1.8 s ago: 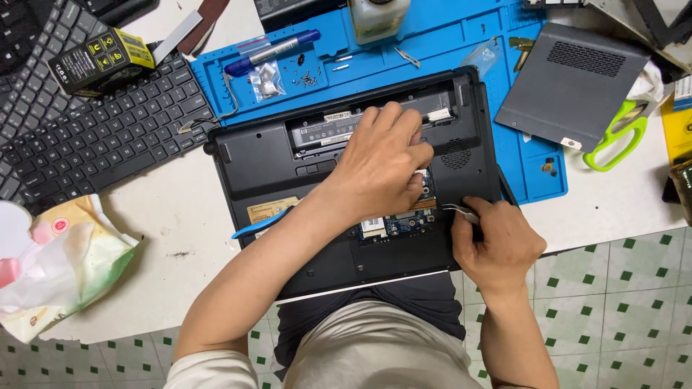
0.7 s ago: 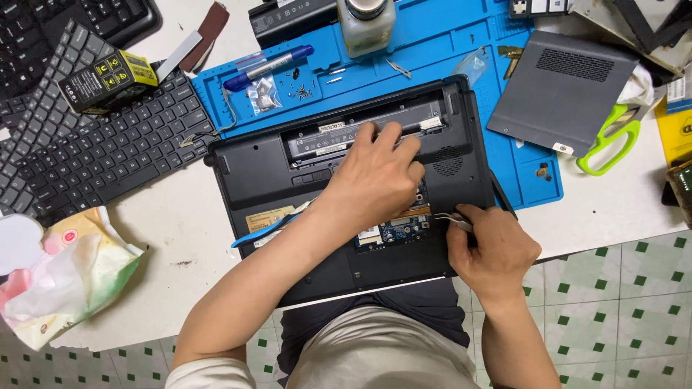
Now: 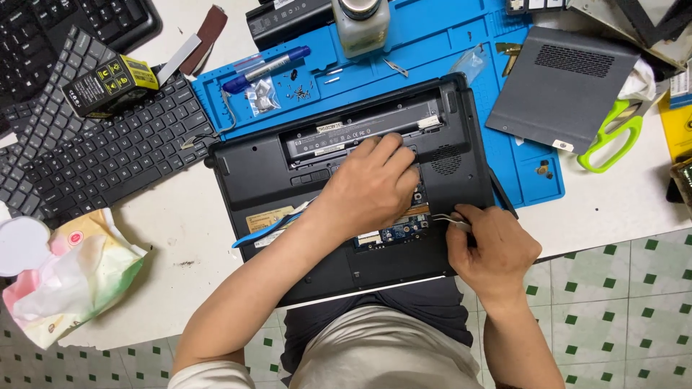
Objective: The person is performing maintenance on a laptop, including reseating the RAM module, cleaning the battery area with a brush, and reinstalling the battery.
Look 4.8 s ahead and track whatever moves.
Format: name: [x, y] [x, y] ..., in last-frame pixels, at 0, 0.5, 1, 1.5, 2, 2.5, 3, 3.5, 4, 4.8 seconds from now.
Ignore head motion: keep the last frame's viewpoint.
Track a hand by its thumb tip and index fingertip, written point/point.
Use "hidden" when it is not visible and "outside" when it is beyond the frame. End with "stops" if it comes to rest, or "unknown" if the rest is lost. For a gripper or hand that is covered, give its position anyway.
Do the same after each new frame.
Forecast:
curved-tip metal tweezers: [464, 226] [464, 225] [464, 226] [462, 224] [463, 224] [464, 224] [466, 221] [453, 188] [444, 181] [433, 184]
left hand: [410, 180]/[405, 176] [407, 177]/[404, 173] [413, 173]/[399, 174] [406, 176]/[401, 172] [408, 177]/[399, 173] [409, 175]/[400, 173] [404, 168]/[403, 169] [399, 166]/[405, 168] [391, 157]/[403, 162] [399, 166]/[405, 161]
right hand: [459, 218]/[458, 212] [460, 220]/[457, 212] [459, 219]/[456, 213] [460, 218]/[458, 215] [458, 215]/[457, 211] [461, 215]/[458, 212] [457, 217]/[460, 204] [447, 198]/[456, 182] [450, 181]/[452, 182] [454, 191]/[438, 181]

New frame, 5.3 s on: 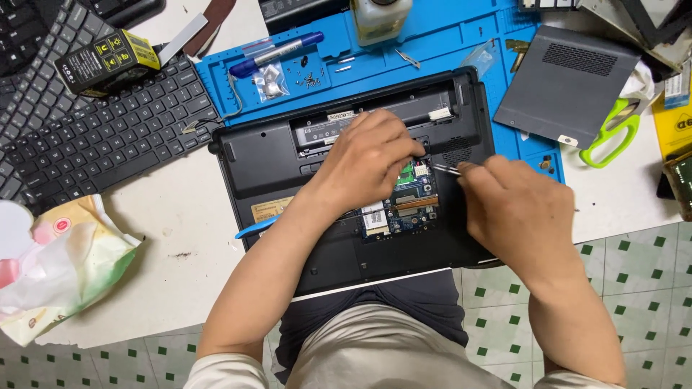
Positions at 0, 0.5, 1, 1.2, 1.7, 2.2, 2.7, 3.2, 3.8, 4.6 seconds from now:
curved-tip metal tweezers: [456, 172] [457, 176] [453, 176] [452, 175] [464, 170] [455, 155] [475, 180] [467, 189] [467, 190] [542, 226]
left hand: [408, 155]/[420, 151] [393, 146]/[414, 147] [398, 142]/[415, 147] [398, 144]/[415, 149] [399, 148]/[414, 150] [391, 141]/[407, 144] [354, 196]/[342, 190] [328, 205]/[321, 185] [349, 220]/[343, 217] [358, 213]/[356, 207]
right hand: [468, 177]/[466, 173] [464, 181]/[466, 172] [455, 180]/[468, 187] [460, 179]/[464, 180] [474, 174]/[473, 170] [446, 163]/[450, 157] [486, 193]/[484, 163] [480, 199]/[477, 173] [477, 199]/[473, 174] [541, 227]/[551, 222]

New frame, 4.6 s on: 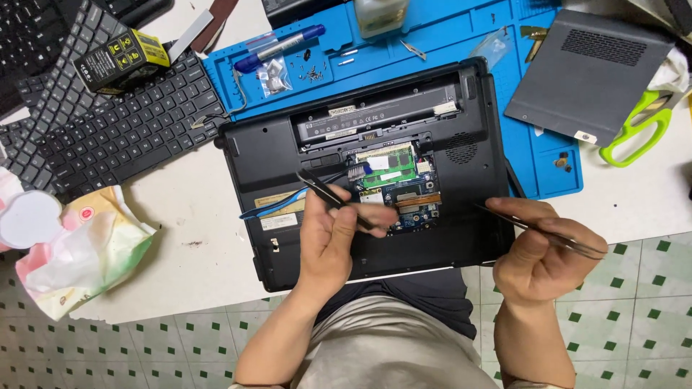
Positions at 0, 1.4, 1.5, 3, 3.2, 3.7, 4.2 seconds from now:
curved-tip metal tweezers: [537, 229] [509, 209] [508, 210] [476, 205] [477, 203] [476, 204] [470, 193]
straight dark metal tweezers: [335, 200] [380, 190] [383, 191] [394, 188] stops
left hand: [347, 209]/[347, 204] [399, 181]/[397, 173] [405, 180]/[401, 172] [407, 174]/[414, 165] [404, 175]/[413, 165] [405, 171]/[413, 163] [407, 170]/[413, 165]
right hand: [535, 230]/[549, 225] [512, 204]/[516, 205] [507, 205]/[514, 206] [462, 199]/[463, 195] [464, 192]/[465, 190] [463, 188]/[458, 194] [457, 179]/[451, 189]

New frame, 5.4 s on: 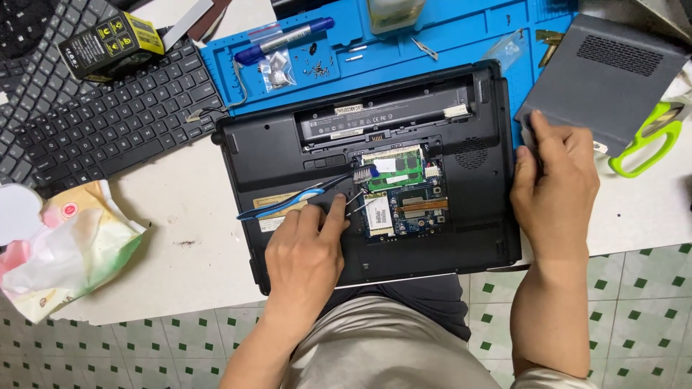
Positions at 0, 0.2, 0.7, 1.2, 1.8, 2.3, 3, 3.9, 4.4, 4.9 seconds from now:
straight dark metal tweezers: [346, 212] [345, 208] [330, 214] stops
left hand: [340, 214]/[339, 196] [337, 213]/[334, 194] [411, 182]/[416, 168] [410, 184]/[446, 151] [411, 192]/[434, 143] [409, 196]/[437, 147] [304, 219]/[292, 216] [313, 225]/[302, 226] [320, 229]/[307, 224] [321, 228]/[310, 226]
right hand: [528, 152]/[536, 113] [529, 151]/[536, 121] [499, 163]/[498, 153] [504, 158]/[493, 147] [502, 159]/[490, 148] [496, 153]/[485, 139] [475, 170]/[470, 150] [461, 184]/[425, 144] [448, 175]/[422, 143] [449, 174]/[420, 146]

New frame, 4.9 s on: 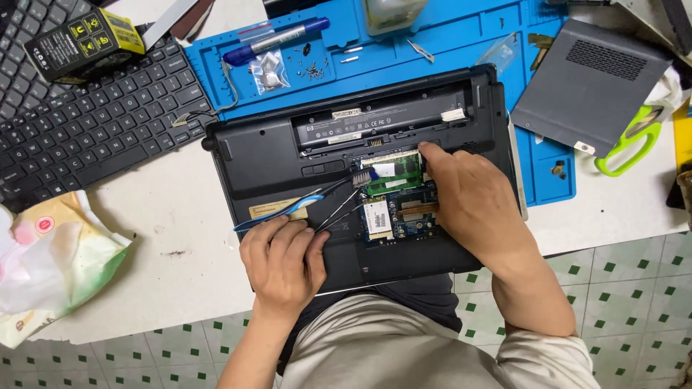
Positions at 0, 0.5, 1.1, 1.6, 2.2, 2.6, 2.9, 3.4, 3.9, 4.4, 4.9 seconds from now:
right hand: [450, 175]/[423, 148] [441, 175]/[427, 146] [447, 171]/[418, 155] [465, 175]/[467, 143] [452, 170]/[425, 146] [457, 182]/[427, 145] [460, 180]/[426, 147] [515, 174]/[537, 155] [494, 210]/[506, 206] [496, 211]/[483, 209] [497, 209]/[485, 211]

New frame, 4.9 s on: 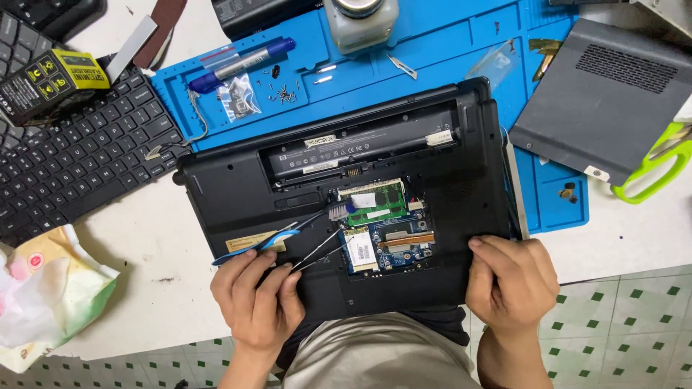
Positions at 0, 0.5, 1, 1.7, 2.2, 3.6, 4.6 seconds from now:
blue and white toothbrush: [283, 234] [283, 234] [283, 234] [289, 234] [347, 238] [348, 245] [215, 176]
straight dark metal tweezers: [311, 257] [282, 268] [466, 320] [518, 218] stops
left hand: [291, 277]/[287, 266] [252, 290]/[256, 274] [420, 358]/[426, 356] [262, 257]/[259, 252] [326, 248]/[331, 258] [327, 254]/[321, 268] [198, 195]/[194, 189]
right hand: [487, 245]/[473, 246] [486, 247]/[473, 245] [458, 326]/[437, 332] [562, 214]/[562, 195] [568, 224]/[559, 203] [556, 215]/[547, 203] [554, 217]/[548, 203]

